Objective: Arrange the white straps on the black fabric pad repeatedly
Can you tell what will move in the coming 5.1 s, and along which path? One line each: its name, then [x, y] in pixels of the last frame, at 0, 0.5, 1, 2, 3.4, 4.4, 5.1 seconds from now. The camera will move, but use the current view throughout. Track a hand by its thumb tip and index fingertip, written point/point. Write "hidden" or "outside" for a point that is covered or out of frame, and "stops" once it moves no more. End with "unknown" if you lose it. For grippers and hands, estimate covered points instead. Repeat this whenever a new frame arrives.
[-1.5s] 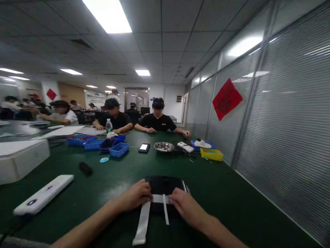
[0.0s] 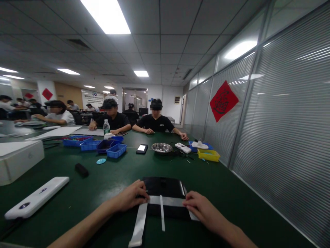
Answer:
black rectangular pad: [163, 196] [163, 196] [163, 196] [176, 189] [246, 199] stops
white branched flat strap: [161, 200] [162, 200] [162, 200] [172, 184] [231, 190] [215, 163] [199, 187]
left hand: [147, 201]/[150, 202] [145, 202]/[148, 202] [134, 182]/[132, 186] [117, 177]/[115, 178] stops
right hand: [187, 204]/[185, 210] [189, 203]/[186, 211] [188, 192]/[187, 194] [180, 174]/[180, 173] [252, 192]/[260, 202] [230, 180]/[229, 175] [248, 189]/[252, 192]

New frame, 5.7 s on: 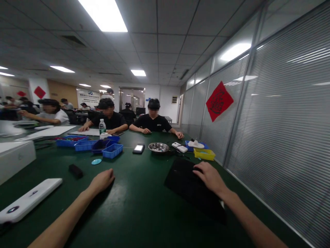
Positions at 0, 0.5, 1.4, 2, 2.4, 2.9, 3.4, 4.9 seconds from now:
black rectangular pad: [192, 186] [159, 200] stops
white branched flat strap: [195, 186] [195, 186] [195, 185] [190, 162] [161, 188] [155, 196] [155, 203] [155, 202]
left hand: [114, 176]/[112, 177] [114, 176]/[112, 178] [114, 176]/[112, 178] [115, 176]/[113, 178] [128, 174]/[127, 179] [140, 195]/[142, 193] [139, 203]/[143, 197] [143, 208]/[158, 206]
right hand: [195, 170]/[194, 169] [157, 187]/[157, 185] [199, 199]/[202, 196] [210, 183]/[208, 182] [187, 195]/[186, 197] [182, 201]/[180, 203] [181, 202]/[179, 201] [156, 222]/[154, 209]

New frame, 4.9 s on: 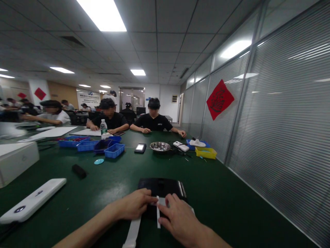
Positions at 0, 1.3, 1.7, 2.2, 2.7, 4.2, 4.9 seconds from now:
black rectangular pad: [160, 196] [160, 196] [160, 196] [160, 196] [163, 197] [245, 196] [245, 196]
white branched flat strap: [158, 201] [159, 202] [158, 201] [158, 202] [158, 202] [227, 186] [223, 181]
left hand: [147, 206]/[162, 204] [138, 211]/[149, 209] [135, 218]/[146, 206] [132, 187]/[131, 188] [118, 179]/[117, 181] stops
right hand: [160, 221]/[157, 207] [188, 207]/[181, 210] [189, 208]/[181, 209] [188, 199]/[186, 201] [161, 183]/[161, 178] [246, 204]/[252, 209] [240, 189]/[239, 183]

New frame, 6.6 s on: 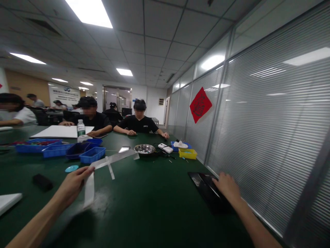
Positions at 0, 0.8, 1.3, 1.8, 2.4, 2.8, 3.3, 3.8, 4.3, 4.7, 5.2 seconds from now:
black rectangular pad: [214, 192] [160, 201] [145, 201] [143, 196] stops
white branched flat strap: [108, 161] [97, 158] [97, 157] [112, 164] [130, 180] [141, 196] [140, 200] stops
left hand: [95, 169]/[96, 169] [87, 167]/[87, 167] [87, 167]/[87, 167] [100, 171]/[100, 171] [116, 182]/[116, 187] [128, 197]/[129, 195] [126, 200]/[127, 198] [126, 200]/[126, 197] [125, 200]/[130, 200] stops
right hand: [214, 177]/[218, 177] [163, 183]/[162, 183] [144, 186]/[143, 186] [144, 182]/[142, 182] [155, 180]/[156, 184] [167, 196]/[166, 203] [165, 201]/[166, 202] [165, 200]/[163, 192] [164, 198]/[162, 191] [137, 205]/[132, 206] [142, 213]/[134, 205]

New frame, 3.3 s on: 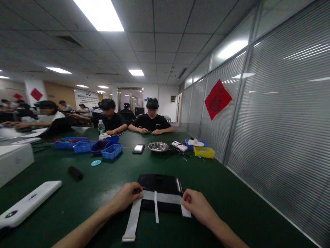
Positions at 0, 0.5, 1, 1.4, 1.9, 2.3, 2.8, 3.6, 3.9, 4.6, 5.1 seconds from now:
left hand: [144, 195]/[144, 193] [143, 195]/[143, 192] [143, 194]/[147, 195] [142, 195]/[148, 195] [143, 195]/[147, 194] [142, 195]/[148, 195] [142, 195]/[148, 195] [143, 195]/[148, 196] [143, 195]/[148, 197] [142, 196]/[147, 197] [129, 178]/[129, 182]
right hand: [182, 200]/[182, 201] [182, 199]/[179, 190] [181, 196]/[178, 189] [154, 201]/[149, 201] [159, 209]/[151, 201] [159, 210]/[156, 212] [157, 213]/[151, 214] [157, 216]/[152, 217] [155, 205]/[150, 197] [174, 199]/[168, 199] [170, 185]/[166, 180]

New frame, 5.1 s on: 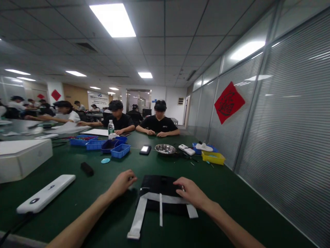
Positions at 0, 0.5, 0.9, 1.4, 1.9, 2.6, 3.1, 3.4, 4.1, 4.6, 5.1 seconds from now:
black rectangular pad: [163, 193] [166, 193] [222, 187] [248, 201] [253, 201] [253, 201] [248, 200] [248, 198] [165, 187] [161, 189] [162, 190]
white branched flat strap: [161, 198] [161, 198] [213, 179] [235, 192] [234, 191] [215, 170] [200, 189] stops
left hand: [136, 179]/[136, 183] [122, 178]/[120, 180] [123, 178]/[121, 179] [123, 171]/[121, 175] stops
right hand: [177, 190]/[173, 184] [168, 183]/[167, 179] [226, 177]/[226, 179] [256, 194]/[257, 195] [257, 209]/[265, 215] [232, 192]/[224, 185] [247, 189]/[246, 188] [256, 190]/[258, 195] [164, 174]/[164, 173] [162, 177]/[162, 172] [205, 206]/[209, 203]

